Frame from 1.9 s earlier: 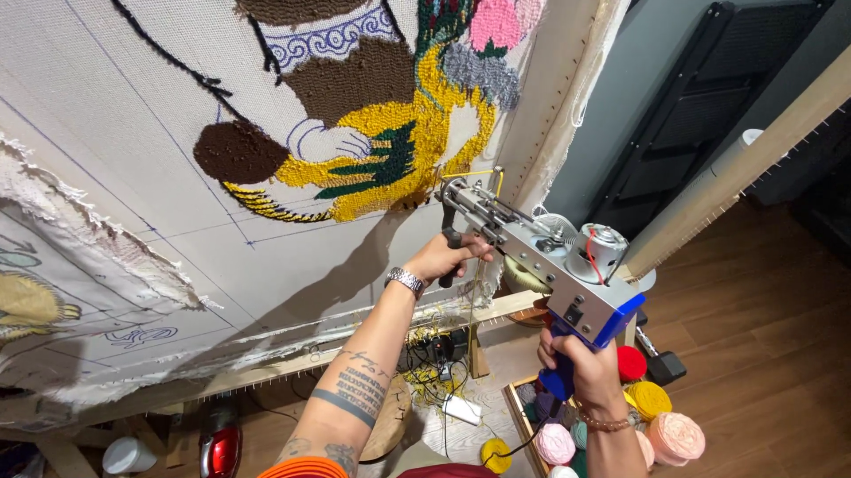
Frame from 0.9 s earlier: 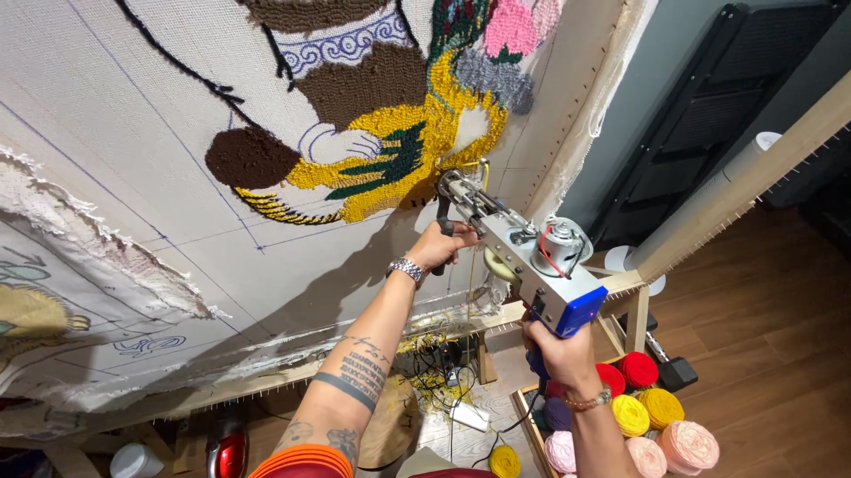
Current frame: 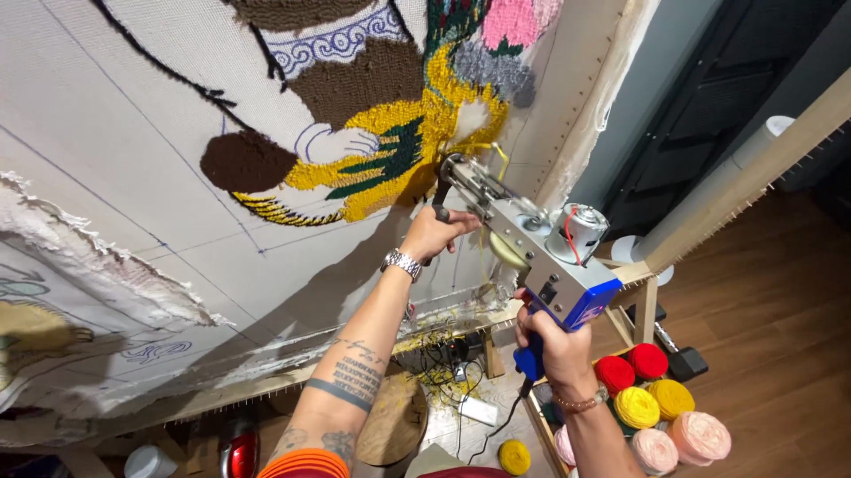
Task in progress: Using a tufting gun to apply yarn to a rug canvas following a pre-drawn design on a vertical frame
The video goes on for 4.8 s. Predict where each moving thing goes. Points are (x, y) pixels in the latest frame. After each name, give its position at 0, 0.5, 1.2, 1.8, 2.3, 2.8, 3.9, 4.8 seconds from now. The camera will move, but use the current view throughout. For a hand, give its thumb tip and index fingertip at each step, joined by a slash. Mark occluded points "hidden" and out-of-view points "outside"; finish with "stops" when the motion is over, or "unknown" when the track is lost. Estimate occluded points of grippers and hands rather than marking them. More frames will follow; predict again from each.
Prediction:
silver and blue tufting gun: (539, 250) (553, 254) (607, 288) (565, 275) (529, 261) (532, 252) (579, 273) (574, 276)
left hand: (473, 224)/(478, 220) (492, 227)/(483, 223) (534, 267)/(527, 276) (510, 268)/(507, 266) (476, 231)/(475, 231) (476, 225)/(472, 217) (513, 245)/(512, 254) (514, 268)/(505, 277)
right hand: (527, 315)/(517, 302) (548, 327)/(538, 306) (613, 382)/(616, 356) (572, 355)/(570, 334) (515, 325)/(520, 331) (517, 319)/(520, 335) (580, 353)/(584, 349) (583, 353)/(584, 352)

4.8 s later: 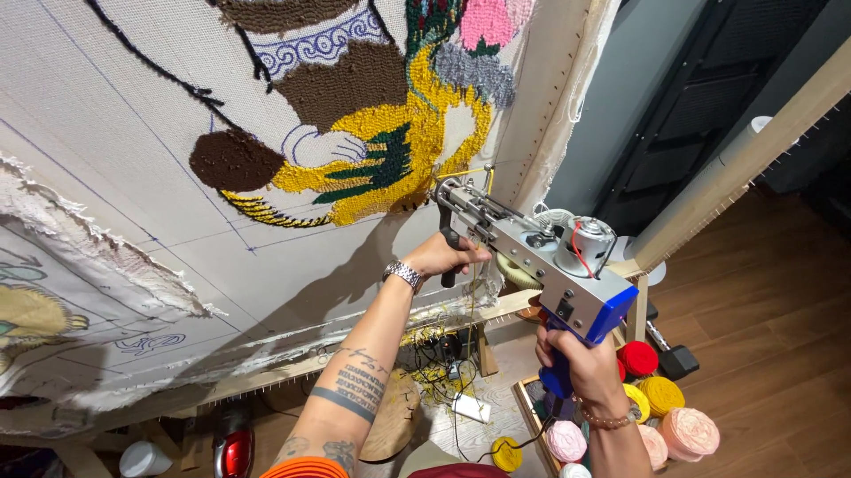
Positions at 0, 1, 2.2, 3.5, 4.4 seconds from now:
silver and blue tufting gun: (543, 262) (509, 244) (528, 236) (540, 252) (507, 240)
left hand: (489, 256)/(481, 265) (457, 220)/(454, 217) (472, 222)/(470, 223) (479, 232)/(479, 239) (456, 212)/(452, 209)
right hand: (547, 332)/(548, 331) (498, 307)/(502, 327) (519, 304)/(523, 309) (543, 318)/(537, 303) (491, 304)/(495, 319)

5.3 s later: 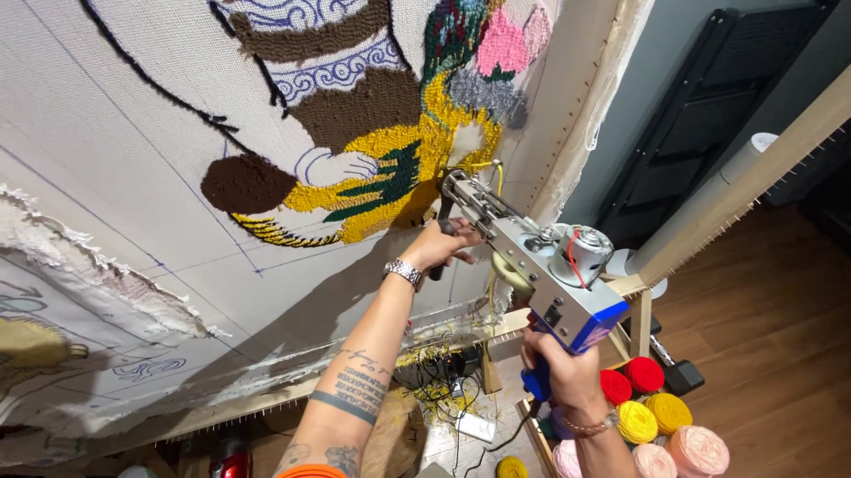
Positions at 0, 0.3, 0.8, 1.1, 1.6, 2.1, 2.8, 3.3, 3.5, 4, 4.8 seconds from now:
silver and blue tufting gun: (541, 266) (581, 287) (638, 303) (632, 307) (593, 309) (562, 295) (554, 294) (559, 296) (559, 294) (521, 278) (533, 268)
left hand: (480, 239)/(473, 228) (510, 254)/(509, 267) (483, 215)/(496, 214) (444, 198)/(452, 200) (463, 251)/(474, 235) (501, 280)/(494, 268) (493, 273)/(489, 271) (495, 268)/(491, 266) (494, 269)/(492, 266) (475, 247)/(471, 248) (474, 238)/(464, 243)
right hand: (529, 338)/(537, 352) (585, 365)/(595, 356) (638, 392)/(634, 354) (633, 392)/(627, 356) (599, 388)/(593, 371) (569, 373)/(567, 364) (562, 378)/(568, 349) (561, 372)/(557, 360) (562, 370)/(561, 361) (532, 351)/(537, 325) (519, 336)/(509, 329)

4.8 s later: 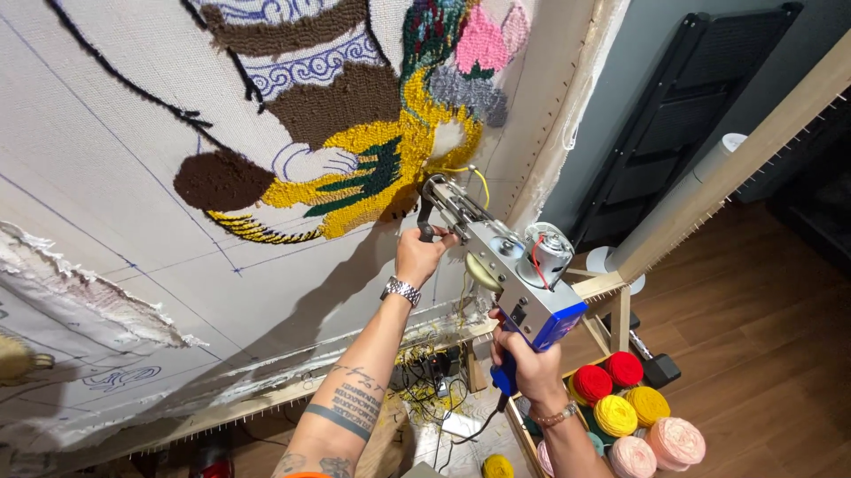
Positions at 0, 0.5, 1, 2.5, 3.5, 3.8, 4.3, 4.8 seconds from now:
silver and blue tufting gun: (515, 266) (516, 256) (534, 259) (558, 297) (534, 275) (508, 270) (511, 265) (516, 257)
left hand: (456, 237)/(446, 241) (458, 224)/(449, 231) (458, 253)/(459, 228) (465, 291)/(477, 258) (480, 266)/(476, 262) (457, 245)/(455, 242) (454, 235)/(443, 248) (458, 227)/(447, 236)
right hand: (501, 333)/(491, 326) (508, 326)/(493, 313) (528, 333)/(531, 331) (570, 381)/(564, 362) (533, 348)/(534, 338) (495, 336)/(507, 311) (495, 326)/(494, 343) (503, 321)/(503, 333)

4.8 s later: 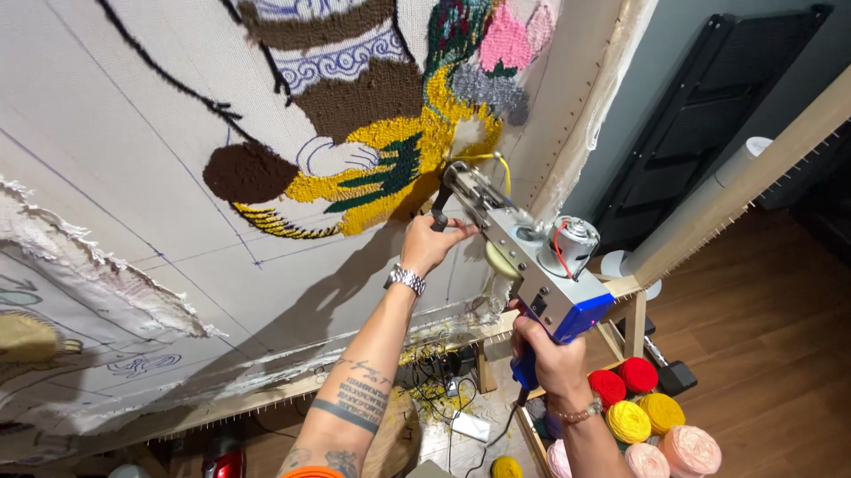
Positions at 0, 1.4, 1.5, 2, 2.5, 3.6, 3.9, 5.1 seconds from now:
silver and blue tufting gun: (535, 258) (586, 285) (579, 285) (564, 273) (535, 269) (542, 252) (551, 255) (585, 288)
left hand: (476, 226)/(465, 235) (508, 262)/(509, 272) (507, 261)/(507, 270) (506, 257)/(503, 267) (468, 233)/(458, 243) (476, 212)/(465, 218) (476, 218)/(479, 218) (521, 269)/(519, 275)
right hand: (520, 320)/(520, 333) (598, 363)/(590, 343) (591, 361)/(586, 343) (570, 342)/(570, 335) (515, 336)/(516, 351) (524, 315)/(513, 307) (534, 328)/(541, 343) (596, 366)/(596, 351)

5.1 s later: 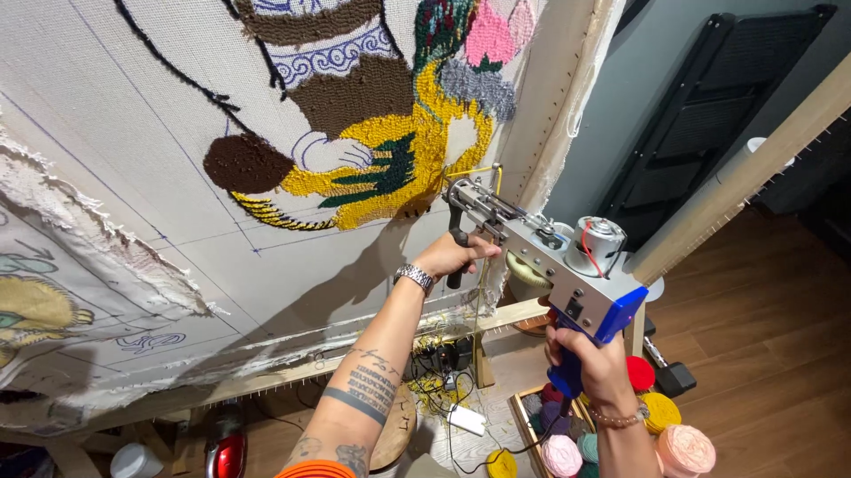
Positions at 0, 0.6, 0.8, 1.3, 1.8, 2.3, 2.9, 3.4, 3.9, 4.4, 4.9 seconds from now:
silver and blue tufting gun: (553, 264) (551, 260) (546, 258) (504, 248) (517, 244) (522, 237) (525, 233) (527, 230) (531, 225) (534, 219) (542, 212)
left hand: (497, 247)/(496, 254) (496, 244)/(493, 246) (494, 240)/(493, 241) (459, 221)/(453, 216) (464, 211)/(445, 217) (463, 200)/(447, 203) (471, 191)/(471, 188) (469, 187)/(461, 190) (468, 184)/(465, 180) (472, 179)/(469, 177) (473, 170)/(466, 172)
right hand: (557, 333)/(559, 321) (554, 327)/(553, 311) (549, 324)/(547, 324) (487, 313)/(500, 305) (499, 307)/(499, 326) (500, 300)/(500, 303) (504, 298)/(506, 305) (505, 293)/(503, 281) (506, 288)/(505, 299) (511, 283)/(505, 273) (522, 278)/(515, 262)

